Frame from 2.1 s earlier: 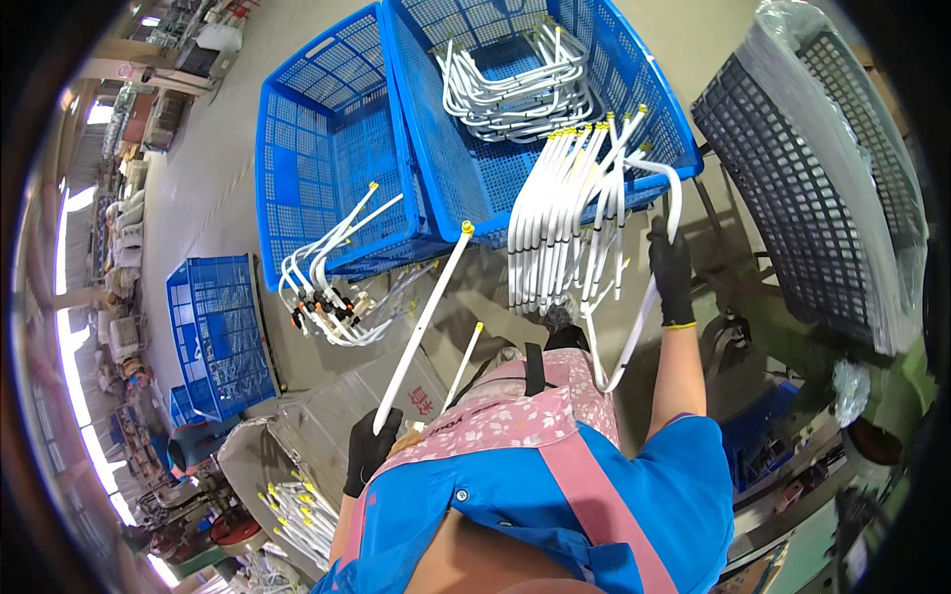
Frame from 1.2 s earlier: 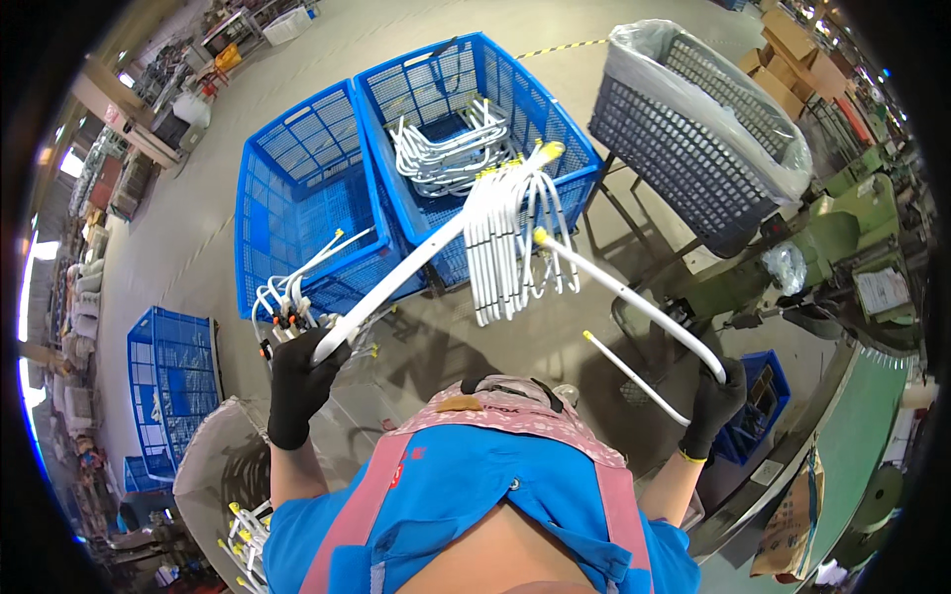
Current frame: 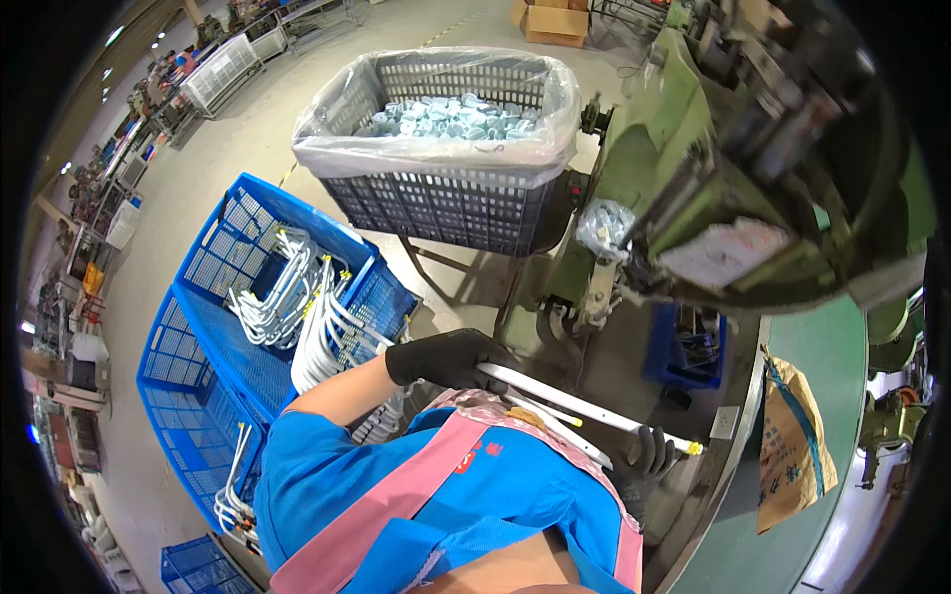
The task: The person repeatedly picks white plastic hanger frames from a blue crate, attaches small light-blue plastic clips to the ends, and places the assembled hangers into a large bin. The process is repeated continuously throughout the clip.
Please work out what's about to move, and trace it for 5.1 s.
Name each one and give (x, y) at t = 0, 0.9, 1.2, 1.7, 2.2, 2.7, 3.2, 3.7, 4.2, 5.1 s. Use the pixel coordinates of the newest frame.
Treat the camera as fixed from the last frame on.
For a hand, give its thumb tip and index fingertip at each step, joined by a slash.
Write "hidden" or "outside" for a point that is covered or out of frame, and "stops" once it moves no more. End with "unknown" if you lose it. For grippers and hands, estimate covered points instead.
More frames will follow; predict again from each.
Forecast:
white U-shaped tube frame with latch and yellow tips: (572, 404) (542, 341) (543, 339) (539, 326) (535, 324) (557, 336) (603, 373) (580, 323) (579, 290) (578, 293)
plain white U-shaped tube with yellow tips: (562, 431) (518, 336) (515, 333) (509, 319) (502, 314) (520, 333) (566, 382) (562, 353) (562, 326) (554, 329)
light-blue round plastic clip: hidden hidden hidden hidden hidden (572, 238) (607, 314) stops
left hand: (497, 394)/(515, 377) (474, 124)/(477, 122) (483, 118)/(485, 115) (459, 137)/(445, 137) (470, 121)/(469, 119) (566, 249)/(585, 231) (610, 323)/(611, 306) (515, 301)/(511, 295) (533, 264)/(526, 264) (523, 265)/(525, 264)
right hand: (615, 455)/(617, 449) (572, 405)/(575, 394) (565, 408)/(573, 402) (567, 380)/(579, 377) (559, 384)/(568, 381) (578, 382)/(576, 369) (631, 409)/(626, 402) (644, 366)/(643, 347) (647, 350)/(638, 332) (630, 370)/(637, 347)

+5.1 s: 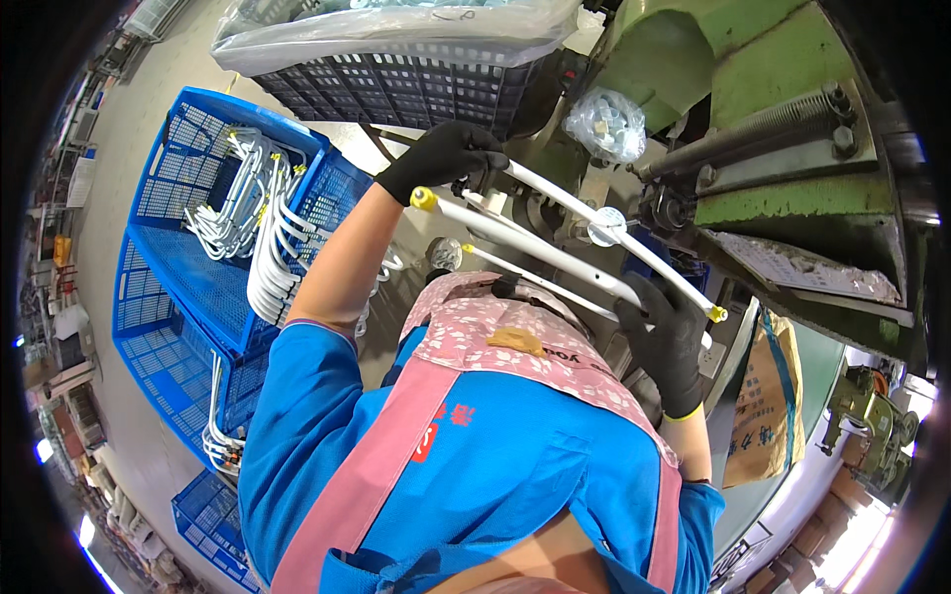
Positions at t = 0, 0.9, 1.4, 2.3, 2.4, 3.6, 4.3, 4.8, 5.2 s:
white U-shaped tube frame with latch and yellow tips: (565, 199) (552, 198) (561, 204) (558, 202) (556, 200) (563, 200) (564, 203) (612, 230) (613, 235)
plain white U-shaped tube with yellow tips: (532, 247) (583, 180) (591, 183) (589, 181) (590, 178) (595, 191) (589, 196) (584, 192) (594, 202)
light-blue round plastic clip: hidden hidden hidden hidden hidden hidden (516, 352) (598, 213) (612, 228)
left hand: (497, 160)/(500, 158) (490, 167)/(492, 164) (489, 169)/(488, 167) (488, 171)/(487, 172) (488, 173)/(489, 174) (529, 197)/(531, 199) (513, 363)/(540, 345) (596, 239)/(605, 192) (602, 247)/(623, 205)
right hand: (621, 308)/(633, 283) (644, 260)/(651, 246) (646, 260)/(652, 248) (643, 254)/(649, 238) (645, 256)/(651, 240) (611, 286)/(663, 246) (622, 272)/(662, 237) (615, 266)/(663, 235) (624, 273)/(653, 238)

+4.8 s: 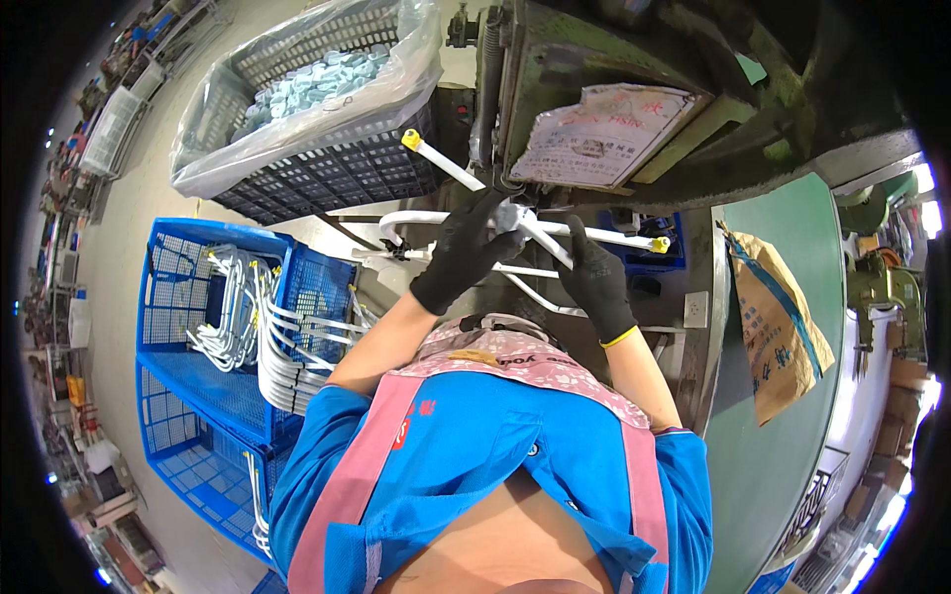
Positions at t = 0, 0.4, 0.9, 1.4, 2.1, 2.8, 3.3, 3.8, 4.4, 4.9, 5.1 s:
white U-shaped tube frame with latch and yellow tips: (535, 227) (541, 231) (505, 228) (502, 226) (500, 222) (496, 294) (542, 316) (521, 256) (627, 332) (516, 310) (495, 303)
plain white U-shaped tube with yellow tips: (498, 205) (513, 210) (507, 218) (504, 218) (501, 214) (494, 283) (545, 311) (516, 276) (600, 311) (518, 301) (501, 291)
light-blue round plastic clip: (522, 230) (526, 232) (532, 234) (532, 235) (531, 233) hidden hidden (406, 258) (486, 297) (535, 322) (515, 316)
light-blue round plastic clip: (508, 217) (530, 225) (537, 226) (536, 228) (537, 226) hidden hidden (410, 256) (489, 294) (538, 318) (516, 311)
left hand: (517, 239)/(506, 197) (531, 244)/(530, 201) (454, 218)/(460, 194) (450, 214)/(457, 197) (443, 219)/(454, 192) (479, 301)/(484, 277) (402, 274)/(400, 252) (378, 242)/(383, 232) (555, 507)/(589, 506) (510, 538)/(552, 550) (535, 520)/(559, 517)
right hand: (555, 258)/(577, 211) (565, 261)/(575, 218) (582, 250)/(592, 233) (587, 243)/(595, 246) (596, 242)/(608, 229) (536, 347)/(536, 338) (589, 340)/(599, 327) (606, 324)/(611, 307) (527, 312)/(530, 307) (531, 325)/(535, 320) (512, 317)/(516, 311)

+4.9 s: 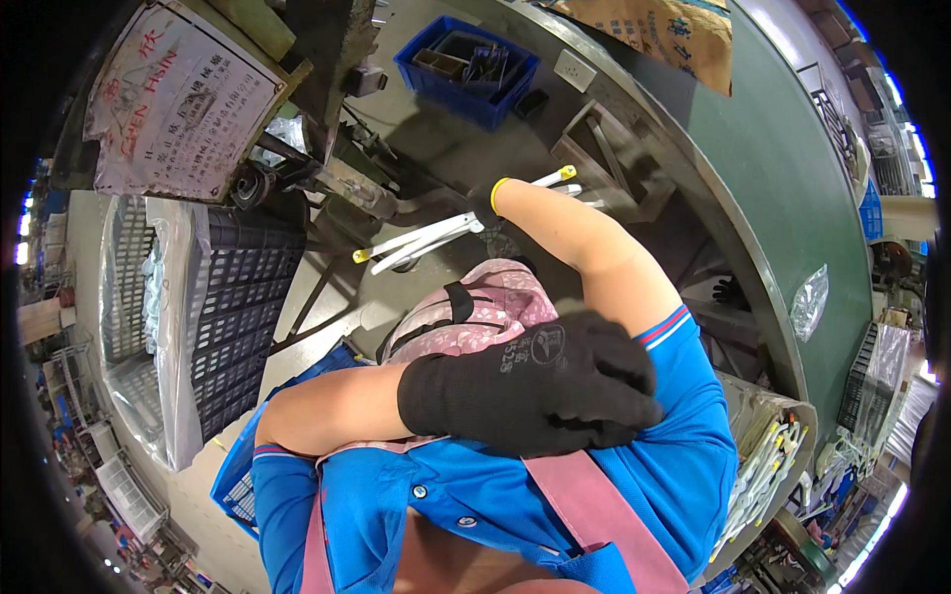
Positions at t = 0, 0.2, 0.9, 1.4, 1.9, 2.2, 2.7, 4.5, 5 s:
white U-shaped tube frame with latch and yellow tips: (453, 235) (434, 248) (442, 255) (421, 284) (425, 229) (409, 230) (379, 246) (414, 224) (441, 230)
plain white U-shaped tube with yellow tips: (446, 227) (427, 237) (426, 258) (410, 277) (421, 224) (407, 225) (377, 236) (408, 217) (431, 227)
light-blue round plastic clip: (475, 224) (458, 239) hidden hidden hidden hidden hidden hidden hidden
light-blue round plastic clip: (474, 220) (455, 234) hidden hidden hidden hidden hidden hidden hidden
light-blue round plastic clip: hidden hidden hidden hidden hidden hidden hidden (319, 222) (359, 185)
left hand: (620, 439)/(668, 413) (625, 399)/(644, 372) (627, 235)/(617, 235) (481, 167)/(479, 137) (178, 266)/(171, 261) (182, 266)/(180, 266) (178, 262)/(177, 250) (325, 228)/(300, 208) (367, 196)/(341, 175)
right hand: (475, 231)/(475, 223) (456, 243)/(456, 235) (460, 239)/(455, 231) (469, 213)/(461, 208) (473, 194)/(462, 190) (469, 207)/(462, 197) (449, 233)/(437, 222) (452, 194)/(444, 188) (475, 180)/(459, 178)

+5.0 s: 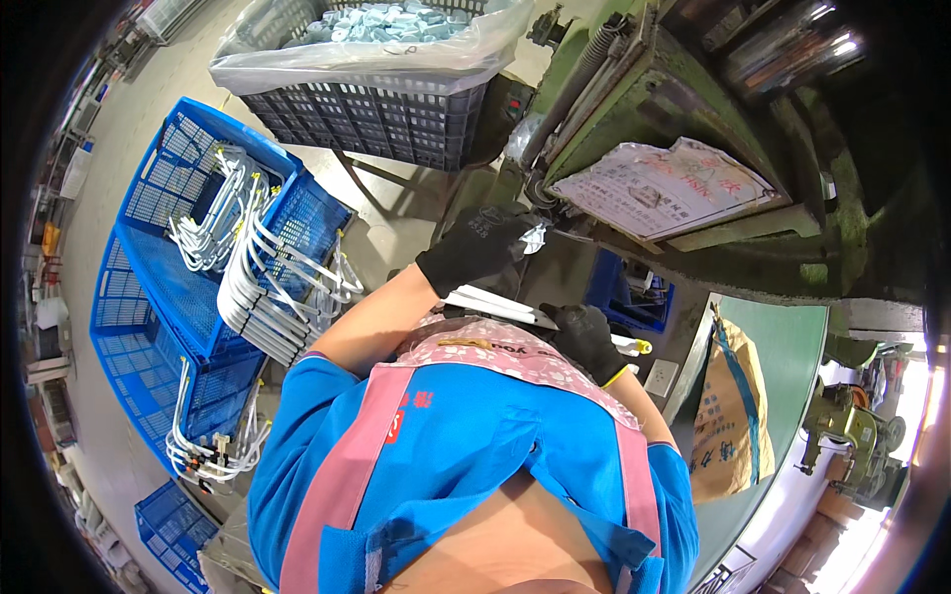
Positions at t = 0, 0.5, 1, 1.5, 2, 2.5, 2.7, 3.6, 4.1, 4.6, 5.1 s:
white U-shaped tube frame with latch and yellow tips: (498, 310) (491, 291) (482, 248) (478, 243) (473, 233) (475, 223) (476, 213) (532, 247) (533, 241) (508, 227) (511, 225)
plain white U-shaped tube with yellow tips: (498, 300) (482, 270) (475, 222) (471, 219) (465, 213) (475, 211) (483, 201) (510, 213) stops
light-blue round plastic clip: hidden hidden hidden hidden (491, 250) (486, 254) (488, 255) (497, 262) (501, 266) (491, 258) (483, 257)
light-blue round plastic clip: hidden hidden hidden hidden hidden hidden (456, 283) (520, 228) (527, 232) (531, 237) (543, 235)
left hand: (522, 245)/(539, 219) (405, 219)/(406, 209) (383, 199)/(384, 186) (380, 193)/(380, 179) (385, 187)/(379, 171) (435, 276)/(433, 241) (469, 290)/(469, 259) (522, 244)/(528, 196) (522, 250)/(532, 208) (467, 196)/(468, 188) (476, 197)/(479, 190)
right hand: (550, 330)/(547, 315) (550, 310)/(548, 274) (557, 273)/(558, 239) (551, 267)/(551, 236) (587, 251)/(576, 230) (565, 284)/(575, 252) (562, 274)/(573, 250) (553, 274)/(569, 251) (555, 273)/(571, 256) (561, 271)/(579, 248) (574, 269)/(585, 256)

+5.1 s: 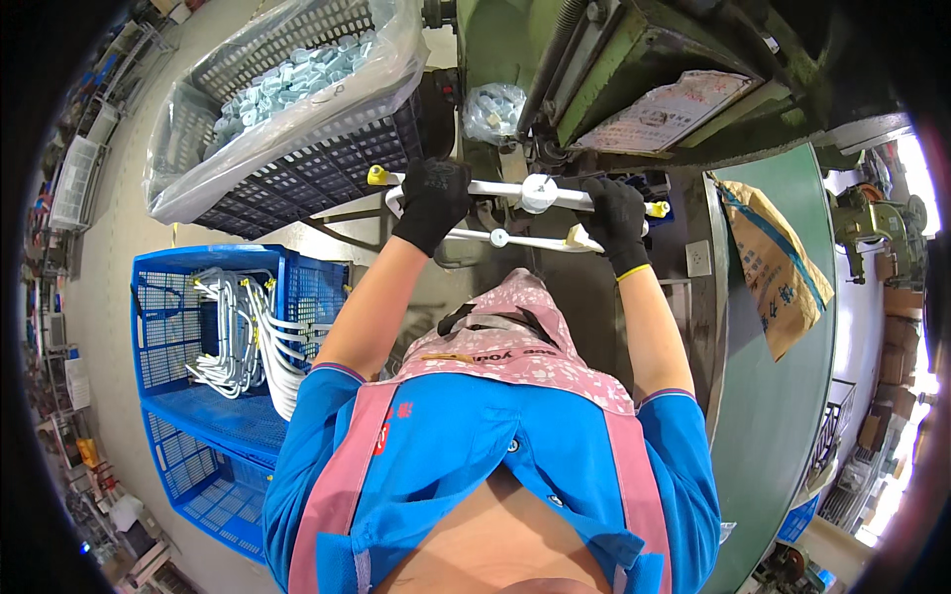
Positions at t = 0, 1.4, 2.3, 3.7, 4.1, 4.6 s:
white U-shaped tube frame with latch and yellow tips: (508, 196) (508, 309) (402, 583) outside outside outside
plain white U-shaped tube with yellow tips: (508, 189) (492, 305) (386, 591) outside outside outside
light-blue round plastic clip: (499, 238) (491, 336) hidden hidden hidden outside
light-blue round plastic clip: (499, 236) (491, 334) hidden hidden hidden outside
light-blue round plastic clip: (536, 199) (552, 314) (421, 572) outside outside outside
light-blue round plastic clip: (539, 190) (550, 302) (431, 573) outside outside outside
left hand: (464, 189)/(464, 181) (476, 309)/(477, 290) (507, 527)/(475, 542) outside outside outside
right hand: (580, 205)/(585, 189) (588, 321)/(580, 299) (498, 578)/(466, 583) outside outside outside

